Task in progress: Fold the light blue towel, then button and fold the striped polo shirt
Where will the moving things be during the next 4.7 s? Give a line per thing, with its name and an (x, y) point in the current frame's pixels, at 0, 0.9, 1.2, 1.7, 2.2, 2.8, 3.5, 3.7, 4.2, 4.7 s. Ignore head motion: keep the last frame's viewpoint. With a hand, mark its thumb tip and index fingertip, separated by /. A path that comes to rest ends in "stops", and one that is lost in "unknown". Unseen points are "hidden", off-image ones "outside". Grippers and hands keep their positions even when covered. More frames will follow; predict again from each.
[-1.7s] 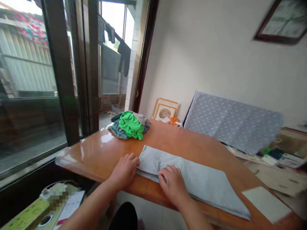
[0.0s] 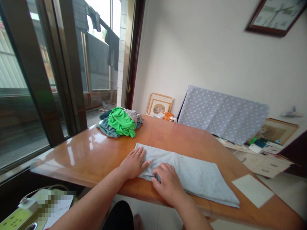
light blue towel: (183, 172) (182, 170) (183, 169) (183, 170) (183, 171) (182, 170) (178, 170) (179, 170) (175, 169) (174, 168)
left hand: (150, 163)/(146, 152) (153, 177)/(146, 151) (152, 178)/(146, 151) (150, 178)/(146, 152) (149, 152)/(145, 144) (149, 153)/(146, 145) (155, 161)/(151, 150) (156, 162)/(151, 150) (156, 162)/(151, 150) (162, 175)/(159, 156)
right hand: (155, 178)/(154, 177) (171, 184)/(167, 185) (169, 176)/(167, 179) (151, 166)/(156, 155) (151, 166)/(156, 156) (151, 165)/(155, 155) (157, 175)/(161, 161) (161, 171)/(164, 160) (172, 173)/(175, 162) (171, 179)/(175, 165)

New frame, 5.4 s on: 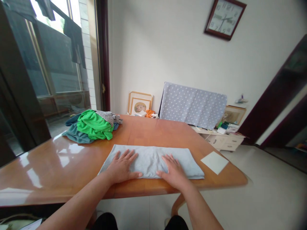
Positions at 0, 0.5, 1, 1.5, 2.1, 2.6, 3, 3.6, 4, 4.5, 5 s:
right hand: (158, 171)/(162, 157) (163, 174)/(166, 160) (166, 176)/(164, 172) (170, 177)/(166, 177) (179, 178)/(175, 173) (181, 176)/(177, 176) (183, 175)/(182, 177) (178, 180)/(174, 180) (177, 179)/(173, 180) (185, 175)/(182, 176) (207, 169)/(204, 173)

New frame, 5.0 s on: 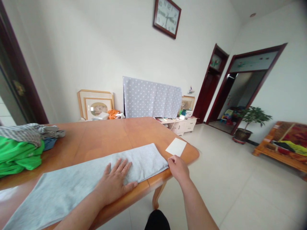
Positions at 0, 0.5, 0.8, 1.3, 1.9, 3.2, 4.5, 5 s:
right hand: (170, 159)/(169, 163) (167, 160)/(167, 163) (168, 164)/(169, 166) (150, 148)/(149, 142) (146, 155)/(152, 147) (137, 159)/(141, 149) (146, 153)/(150, 147) (136, 161)/(141, 153)

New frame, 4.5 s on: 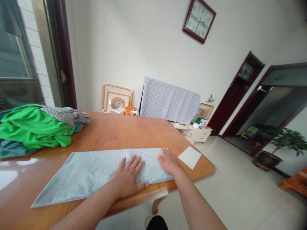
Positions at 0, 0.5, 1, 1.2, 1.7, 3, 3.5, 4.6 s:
right hand: (158, 155)/(162, 149) (148, 161)/(153, 153) (148, 161)/(152, 154) (153, 155)/(156, 150) (159, 158)/(164, 152) (142, 158)/(146, 151) (142, 159)/(147, 151) (127, 163)/(134, 153)

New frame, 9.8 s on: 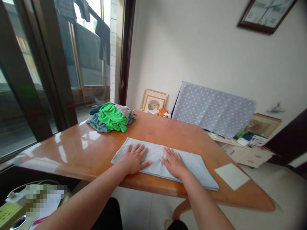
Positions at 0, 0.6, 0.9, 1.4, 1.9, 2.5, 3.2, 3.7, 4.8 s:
left hand: (151, 162)/(148, 149) (156, 168)/(153, 153) (155, 167)/(152, 152) (149, 166)/(152, 154) (152, 167)/(151, 152) (155, 167)/(152, 153) (155, 157)/(151, 148) (150, 155)/(146, 145) (124, 144)/(119, 149)
right hand: (161, 158)/(164, 149) (163, 161)/(166, 152) (168, 162)/(172, 154) (183, 160)/(189, 157) (189, 157)/(197, 155) (175, 153)/(180, 147) (165, 157)/(170, 150) (165, 158)/(170, 151) unknown

